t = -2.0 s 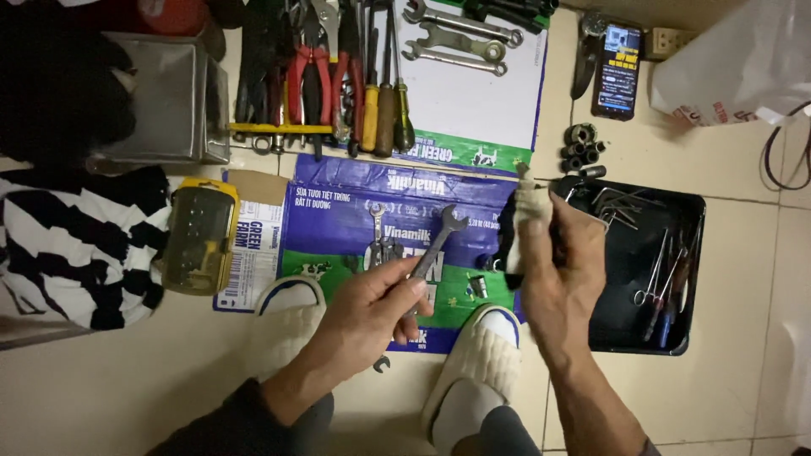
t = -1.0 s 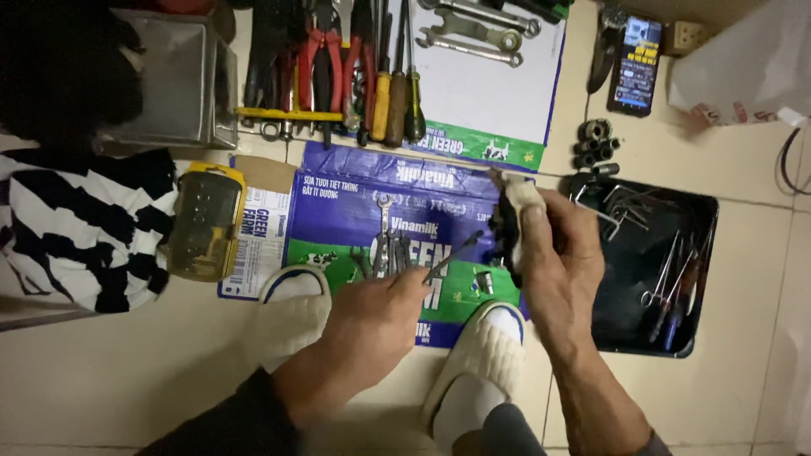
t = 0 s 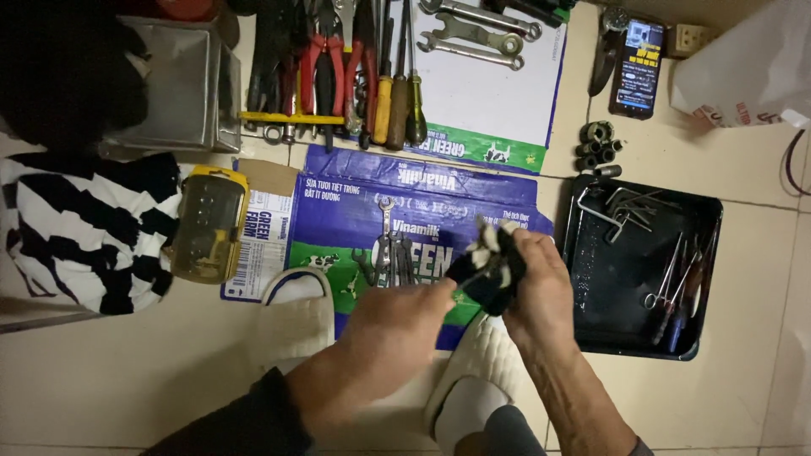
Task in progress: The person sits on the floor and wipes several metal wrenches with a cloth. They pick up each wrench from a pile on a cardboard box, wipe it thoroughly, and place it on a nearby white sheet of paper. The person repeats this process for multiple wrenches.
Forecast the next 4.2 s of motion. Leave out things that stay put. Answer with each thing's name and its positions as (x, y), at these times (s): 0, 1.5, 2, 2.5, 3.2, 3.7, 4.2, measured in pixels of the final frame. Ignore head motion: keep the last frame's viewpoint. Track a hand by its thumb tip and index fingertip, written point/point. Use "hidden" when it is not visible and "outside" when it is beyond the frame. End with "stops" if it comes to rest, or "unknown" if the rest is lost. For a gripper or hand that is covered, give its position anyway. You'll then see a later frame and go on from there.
black and white striped wiping cloth: (489, 269) (491, 273) (478, 289) (488, 263) (464, 264) (438, 275) (486, 283)
dark double open-end wrench: (461, 286) (449, 295) (420, 240) (402, 235) (440, 268) (430, 260) (447, 278)
left hand: (445, 312)/(452, 299) (439, 304)/(447, 299) (423, 269)/(431, 244) (414, 243)/(420, 250) (435, 282)/(448, 277) (415, 249)/(420, 315) (438, 272)/(434, 304)
right hand: (514, 236)/(514, 244) (487, 252)/(483, 239) (478, 257)/(470, 244) (505, 246)/(492, 234) (463, 257)/(473, 230) (439, 268)/(438, 247) (464, 270)/(457, 247)

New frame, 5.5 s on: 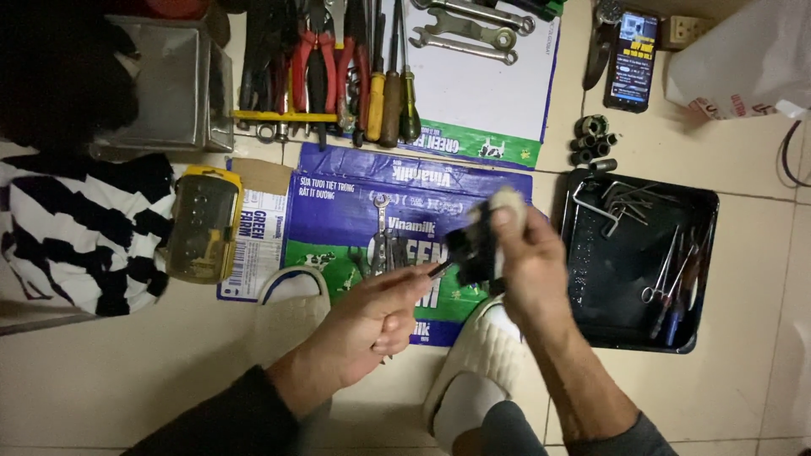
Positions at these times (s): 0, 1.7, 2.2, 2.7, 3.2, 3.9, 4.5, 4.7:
black and white striped wiping cloth: (485, 243) hidden (514, 149) (499, 88) hidden hidden hidden (489, 104)
dark double open-end wrench: (433, 272) (396, 248) (387, 239) (378, 245) (367, 247) stops
large silver combination wrench: (475, 11) (475, 11) (475, 11) outside (450, 2) (464, 1) (455, 72) (455, 77)
flat wide brass-tinted wrench: (471, 29) (471, 29) (471, 29) (471, 29) (471, 29) (471, 29) (460, 31) (451, 36)
left hand: (425, 284)/(445, 271) (400, 257)/(412, 252) (385, 249)/(399, 248) (371, 252)/(384, 262) (361, 258)/(373, 263) (359, 254)/(369, 263) (361, 258)/(369, 267) (361, 262)/(369, 264)

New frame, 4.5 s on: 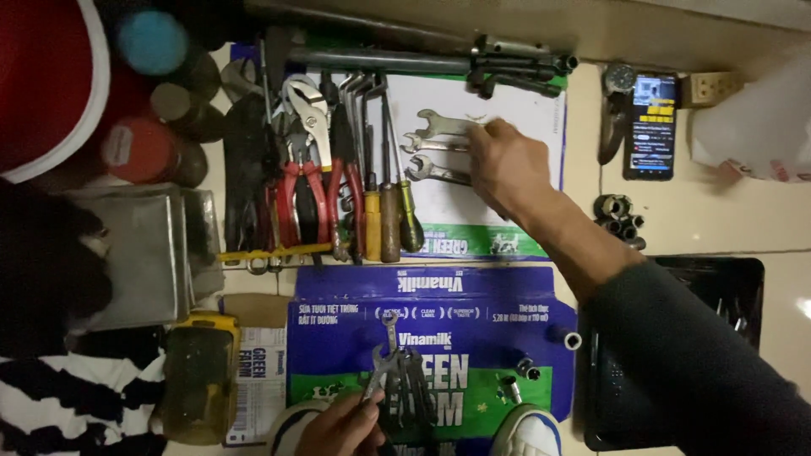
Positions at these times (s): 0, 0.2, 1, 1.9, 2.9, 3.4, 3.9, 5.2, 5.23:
black and white striped wiping cloth: hidden (497, 198) (439, 390) (444, 292) outside (458, 451) (453, 415) outside outside
dark double open-end wrench: (374, 384) (378, 381) (376, 378) (402, 251) hidden hidden hidden hidden hidden
silver open-end wrench: hidden hidden hidden hidden outside outside outside (385, 414) (388, 413)
large silver combination wrench: (456, 175) (456, 174) (479, 189) stops
flat wide brass-tinted wrench: (456, 127) (447, 127) (477, 148) stops
slim silver combination wrench: (450, 146) (446, 143) (468, 164) stops
left hand: (373, 397)/(382, 394) (373, 400)/(382, 390) (376, 383)/(384, 387) (400, 390)/(391, 339) (406, 428)/(384, 447) outside (406, 449)/outside (378, 451)/(376, 421) (379, 454)/(377, 421)
right hand: (477, 151)/(475, 141) (443, 157)/(445, 112) (395, 344)/(385, 333) (413, 254)/(410, 257) (518, 431)/(515, 398) outside/(460, 430) (460, 443)/(456, 428) outside (465, 453)/outside

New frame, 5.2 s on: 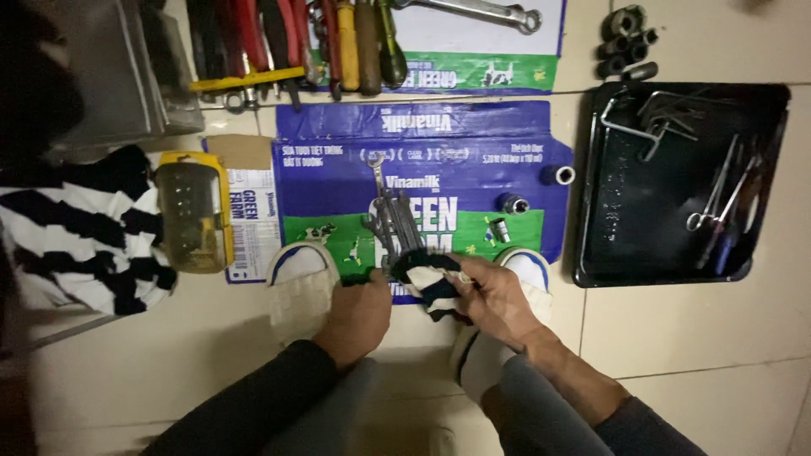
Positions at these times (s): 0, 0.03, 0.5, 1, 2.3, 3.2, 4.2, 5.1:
black and white striped wiping cloth: (431, 281) (434, 282) (445, 268) (456, 279) (471, 260) (467, 289) (505, 227) (543, 194)
silver open-end wrench: (384, 276) (387, 275) (389, 278) (387, 268) (415, 290) (418, 285) (434, 251) (443, 226)
left hand: (378, 305)/(375, 279) (379, 307)/(376, 279) (376, 299)/(378, 306) (375, 305)/(379, 293) (420, 284)/(424, 307) (412, 281)/(414, 299) (421, 268)/(434, 290) (423, 250)/(437, 272)
right hand: (448, 274)/(450, 288) (449, 271)/(450, 283) (452, 267)/(454, 257) (464, 269)/(459, 254) (463, 258)/(458, 231) (465, 274)/(464, 272) (503, 209)/(490, 190) (556, 183)/(524, 173)

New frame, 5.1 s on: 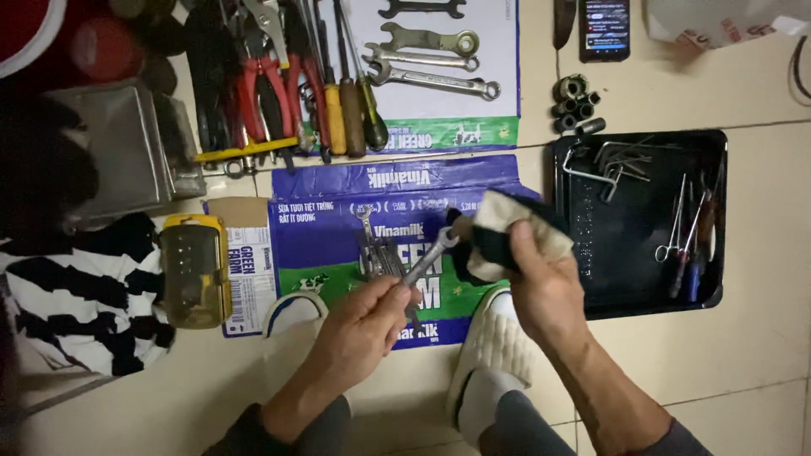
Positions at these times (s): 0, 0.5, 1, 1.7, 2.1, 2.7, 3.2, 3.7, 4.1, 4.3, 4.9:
black and white striped wiping cloth: (504, 236) (502, 227) (453, 259) (463, 258) (471, 278) (462, 264) (461, 290) (479, 251) (422, 300) (435, 274) (495, 253)
silver open-end wrench: (419, 269) (424, 278) (416, 287) (425, 295) (419, 297) (424, 297) (424, 300) (415, 271) (419, 275) (401, 280) (424, 269)
left hand: (402, 291)/(417, 311) (408, 298)/(425, 317) (416, 296)/(428, 325) (433, 311)/(436, 320) (425, 309)/(434, 292) (412, 297)/(422, 323) (418, 304)/(402, 333) (397, 274)/(409, 303) (392, 265)/(404, 306) (385, 263)/(389, 310) (406, 285)/(416, 295)
right hand: (513, 226)/(487, 219) (507, 206)/(492, 197) (453, 248)/(445, 225) (460, 245)/(450, 225) (470, 254)/(471, 246) (487, 294)/(440, 251) (452, 277)/(438, 253) (486, 267)/(478, 226) (444, 311)/(416, 264) (451, 301)/(425, 253) (492, 238)/(480, 227)

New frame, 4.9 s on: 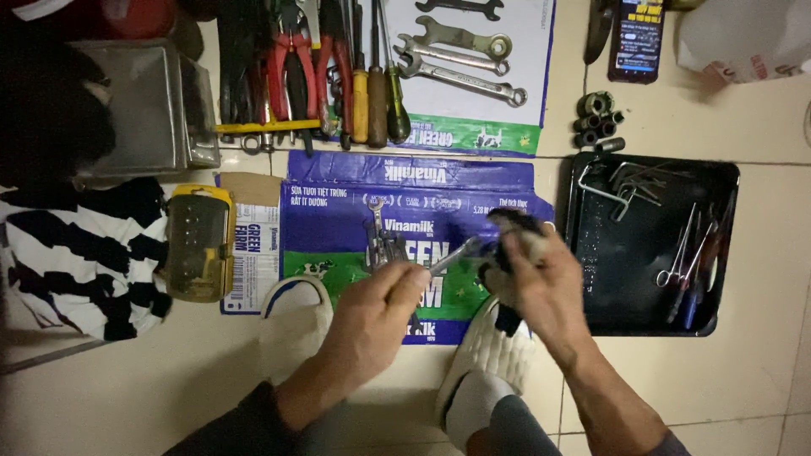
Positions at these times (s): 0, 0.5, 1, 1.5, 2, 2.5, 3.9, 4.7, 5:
black and white striped wiping cloth: (513, 257) (478, 255) (462, 321) (466, 272) (482, 279) (486, 317) (498, 65) (444, 317) (413, 312)
silver open-end wrench: (441, 265) (433, 277) (409, 263) (433, 296) (450, 292) (439, 266) (467, 12) hidden hidden
left hand: (423, 279)/(430, 290) (420, 278)/(432, 300) (422, 287)/(435, 265) (436, 303)/(425, 323) (446, 297)/(449, 316) (425, 274)/(432, 299) (380, 282)/(388, 290) (389, 306)/(385, 307) (393, 308)/(389, 302)
right hand: (515, 241)/(500, 229) (487, 263)/(476, 231) (459, 283)/(446, 277) (478, 266)/(463, 234) (469, 258)/(461, 240) (457, 264)/(446, 245) (525, 1)/(517, 17) (441, 327)/(439, 313) (407, 316)/(423, 299)

